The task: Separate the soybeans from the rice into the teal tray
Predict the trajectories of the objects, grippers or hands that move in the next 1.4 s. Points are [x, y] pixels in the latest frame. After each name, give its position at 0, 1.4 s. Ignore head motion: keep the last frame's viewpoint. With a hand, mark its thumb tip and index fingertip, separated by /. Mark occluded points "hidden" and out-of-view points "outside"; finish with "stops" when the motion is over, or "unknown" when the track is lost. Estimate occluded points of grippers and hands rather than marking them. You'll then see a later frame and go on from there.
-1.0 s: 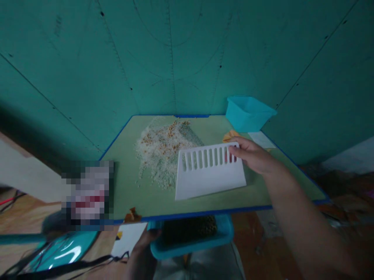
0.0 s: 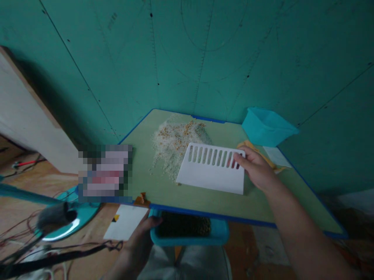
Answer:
white slotted plastic scraper: [213, 168] [224, 148]
teal tray with beans: [188, 228] [186, 235]
left hand: [159, 214]/[163, 201] [154, 221]/[162, 204]
right hand: [231, 154]/[232, 158] [237, 146]/[243, 145]

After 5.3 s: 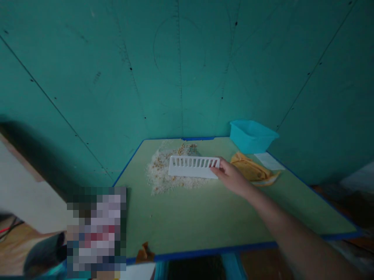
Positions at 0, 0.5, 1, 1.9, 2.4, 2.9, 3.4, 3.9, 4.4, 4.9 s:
white slotted plastic scraper: [194, 167] [191, 172] [192, 176] [191, 186] [190, 188] [190, 194] [192, 216] [193, 220] [196, 186] [194, 197]
teal tray with beans: hidden hidden [194, 279] outside outside outside outside outside outside outside
right hand: [211, 168]/[206, 163] [210, 172]/[204, 172] [211, 175]/[205, 175] [208, 184]/[202, 184] [208, 186]/[204, 185] [208, 192]/[208, 190] [221, 226]/[213, 218] [221, 230]/[217, 222] [214, 190]/[212, 182] [211, 199]/[208, 191]

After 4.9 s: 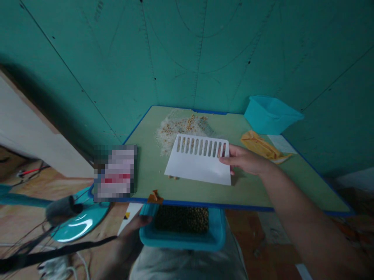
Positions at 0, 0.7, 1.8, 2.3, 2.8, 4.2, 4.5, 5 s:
white slotted plastic scraper: [200, 159] [199, 175] [190, 164] [187, 169] [228, 160] [185, 124] [180, 129] [187, 143]
right hand: [217, 163]/[214, 157] [219, 174]/[219, 167] [203, 182]/[204, 180] [196, 189]/[194, 183] [237, 174]/[238, 176] [201, 124]/[199, 121] [196, 129]/[194, 126] [207, 144]/[203, 138]

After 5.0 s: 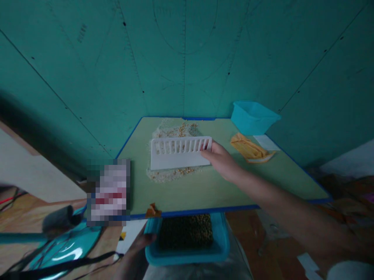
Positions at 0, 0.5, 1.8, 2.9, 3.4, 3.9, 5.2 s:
white slotted plastic scraper: [181, 152] [208, 154] [210, 174] [211, 190] [212, 168] [206, 172] [210, 162]
teal tray with beans: [186, 236] [188, 236] [196, 237] [196, 236] [190, 236] [188, 236] hidden
pile of rice and soybeans: [177, 149] [166, 147] stops
left hand: [154, 232]/[159, 214] [156, 231]/[157, 206] [166, 233]/[169, 210] [168, 233]/[171, 210] [163, 232]/[166, 208] [158, 232]/[161, 208] unknown
right hand: [200, 152]/[196, 147] [224, 155]/[221, 149] [228, 174]/[224, 168] [231, 188]/[224, 182] [229, 169]/[227, 163] [224, 173]/[222, 170] [226, 171]/[224, 164]

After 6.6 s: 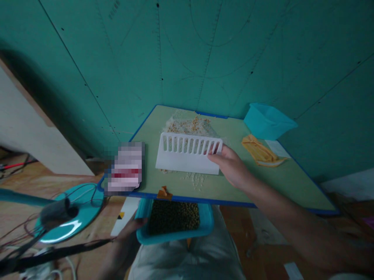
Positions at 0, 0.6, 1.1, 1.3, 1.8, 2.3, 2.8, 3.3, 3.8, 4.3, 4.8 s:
white slotted plastic scraper: [189, 153] [188, 153] [187, 159] [187, 160] [186, 163] [188, 167] [199, 177] [224, 151] [219, 155] [214, 162] [214, 175]
right hand: [207, 156]/[207, 152] [205, 156]/[204, 150] [204, 160]/[204, 155] [205, 161]/[204, 156] [206, 163]/[207, 160] [209, 167]/[210, 163] [221, 175]/[220, 170] [241, 155]/[244, 152] [236, 159]/[236, 153] [233, 165]/[232, 157] [234, 176]/[231, 171]

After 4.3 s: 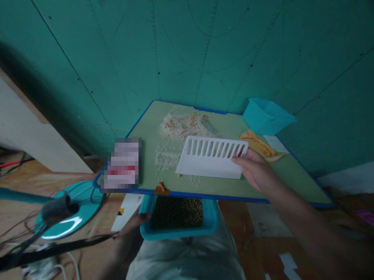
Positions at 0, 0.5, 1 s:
white slotted plastic scraper: [212, 157] [212, 170] [247, 155]
right hand: [230, 160]/[230, 152] [232, 171]/[229, 166] [259, 158]/[264, 150]

